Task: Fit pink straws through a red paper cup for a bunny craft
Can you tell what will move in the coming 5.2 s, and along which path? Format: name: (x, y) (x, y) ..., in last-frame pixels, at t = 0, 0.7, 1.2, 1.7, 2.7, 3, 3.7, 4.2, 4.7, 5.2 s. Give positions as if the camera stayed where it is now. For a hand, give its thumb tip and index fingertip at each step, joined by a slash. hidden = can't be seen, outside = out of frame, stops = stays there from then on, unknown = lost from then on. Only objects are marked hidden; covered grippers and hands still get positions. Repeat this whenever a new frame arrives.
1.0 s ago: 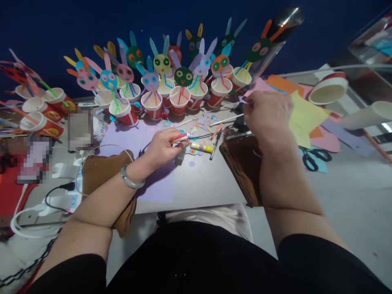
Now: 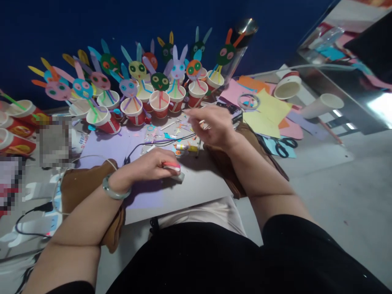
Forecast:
bunch of pink, red and white straws: (172, 167) (169, 154) (164, 146) stops
black-handled scissors: (281, 145) (280, 146) (275, 144) (268, 141) (197, 157) (196, 156) (195, 157) (197, 157) (198, 168) (198, 172)
roll of clear tape: (179, 176) (169, 169) (170, 166) (168, 161) (171, 162) (171, 163) (170, 165) stops
curved lilac paper scrap: (230, 116) (237, 149) stops
left hand: (179, 171)/(174, 176) (177, 161)/(173, 161) (173, 159)/(172, 153) (169, 155)/(171, 151) (169, 152)/(164, 152) (167, 152)/(160, 151) (169, 154)/(164, 152) (169, 156)/(172, 153) (168, 157)/(177, 148) (169, 158)/(178, 146)
right hand: (193, 117)/(185, 111) (280, 147)/(286, 146) unknown

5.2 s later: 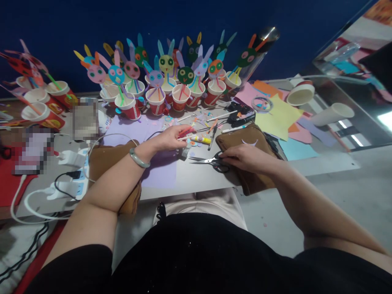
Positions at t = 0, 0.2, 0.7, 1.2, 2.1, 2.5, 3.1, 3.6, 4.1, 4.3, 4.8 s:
bunch of pink, red and white straws: (185, 134) (185, 134) (186, 137) (190, 142) (186, 161) (187, 159) (187, 156) (184, 140) (187, 148) (188, 148) (186, 141)
roll of clear tape: (184, 154) (184, 154) (184, 155) (186, 159) (180, 183) (181, 179) (181, 178) (188, 166) (187, 173) (186, 173) (187, 169)
left hand: (186, 145)/(195, 135) (186, 146)/(196, 136) (186, 147)/(195, 140) (184, 154)/(197, 152) (181, 178)/(198, 178) (180, 177)/(199, 177) (180, 175)/(199, 174) (187, 161)/(198, 157) (186, 168)/(198, 167) (184, 168)/(194, 169) (187, 163)/(199, 160)
right hand: (224, 159)/(220, 160) (224, 155)/(225, 161) (194, 131)/(200, 133) (220, 111)/(219, 116) (183, 125)/(186, 126) (167, 127)/(167, 130) (165, 126)/(167, 123) (182, 120)/(180, 120) (173, 123)/(175, 116) (170, 120)/(173, 118) (173, 113)/(183, 117)

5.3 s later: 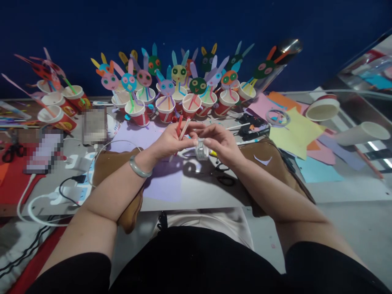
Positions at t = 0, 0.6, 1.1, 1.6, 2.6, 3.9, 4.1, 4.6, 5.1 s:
bunch of pink, red and white straws: (182, 129) (184, 130) (188, 133) (189, 134) (192, 134) (192, 158) (191, 157) (189, 157) (200, 149)
roll of clear tape: (202, 150) (203, 148) (208, 144) (210, 150) (221, 148) hidden hidden hidden hidden
left hand: (202, 145)/(204, 129) (203, 140)/(201, 124) (203, 147)/(204, 133) (211, 146)/(204, 144) (204, 137)/(204, 139) (210, 139)/(205, 150) (207, 138)/(203, 148) (202, 139)/(204, 145) (207, 147)/(202, 153)
right hand: (202, 139)/(203, 138) (202, 138)/(205, 141) (211, 134)/(212, 135) (213, 137)/(213, 139) (225, 126)/(228, 133) (208, 142)/(208, 144) (208, 143)/(208, 144) (214, 135)/(215, 139) (205, 144)/(211, 147)

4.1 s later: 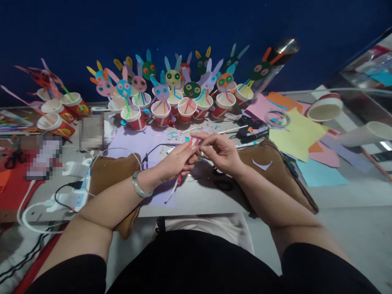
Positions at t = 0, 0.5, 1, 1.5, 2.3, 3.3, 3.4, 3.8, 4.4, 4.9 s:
bunch of pink, red and white straws: (185, 163) (183, 163) (194, 154) (186, 145) (189, 145) (180, 157) (182, 157) (181, 159) (180, 161) (179, 150)
left hand: (201, 143)/(197, 153) (196, 144)/(198, 150) (201, 152)/(197, 158) (199, 145)/(196, 146) (204, 153)/(200, 151) (200, 154)/(198, 152) (203, 155)/(199, 152) (208, 151)/(199, 151) (203, 148)/(193, 153) (201, 144)/(191, 145)
right hand: (200, 148)/(202, 150) (205, 141)/(208, 144) (198, 150)/(205, 152) (197, 154)/(207, 151) (199, 159)/(204, 159) (202, 154)/(202, 152) (202, 154)/(202, 152) (200, 153)/(198, 149) (195, 158)/(193, 140) (196, 154)/(198, 150)

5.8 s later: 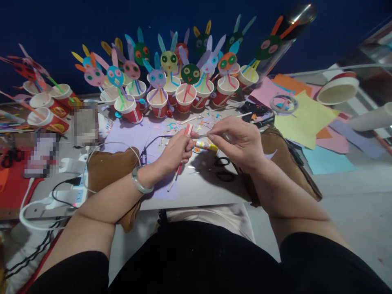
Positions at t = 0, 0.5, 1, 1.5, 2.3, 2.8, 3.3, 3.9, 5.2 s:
bunch of pink, red and white straws: (183, 150) (194, 141) (196, 142) (196, 143) (197, 141) (195, 143) (193, 146) (196, 155) (200, 149)
left hand: (192, 134)/(196, 135) (203, 138)/(199, 147) (205, 143)/(200, 150) (203, 143)/(199, 152) (200, 136)/(197, 152) (198, 131)/(196, 147) (203, 129)/(200, 146) (209, 138)/(210, 157) (206, 136)/(200, 159)
right hand: (206, 134)/(206, 138) (201, 137)/(205, 140) (198, 138)/(206, 142) (195, 140)/(206, 143) (200, 135)/(205, 143) (197, 139)/(196, 132) (199, 138)/(198, 140) (206, 149)/(197, 137) (205, 145)/(203, 138)

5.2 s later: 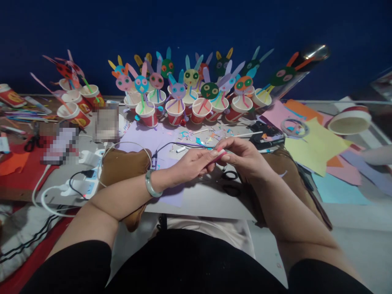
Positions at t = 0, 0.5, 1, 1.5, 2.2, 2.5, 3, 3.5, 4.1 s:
bunch of pink, red and white straws: (213, 159) (213, 159) (211, 154) (209, 151) (210, 153) (210, 154) (207, 159) (207, 161) (203, 161)
left hand: (222, 148)/(212, 169) (221, 147)/(212, 169) (222, 155)/(213, 171) (221, 151)/(217, 160) (220, 153)/(215, 164) (222, 153)/(217, 165) (221, 153)/(215, 163) (220, 154)/(215, 163) (222, 152)/(214, 159)
right hand: (219, 156)/(216, 149) (219, 155)/(216, 150) (215, 152)/(215, 154) (212, 148)/(210, 151) stops

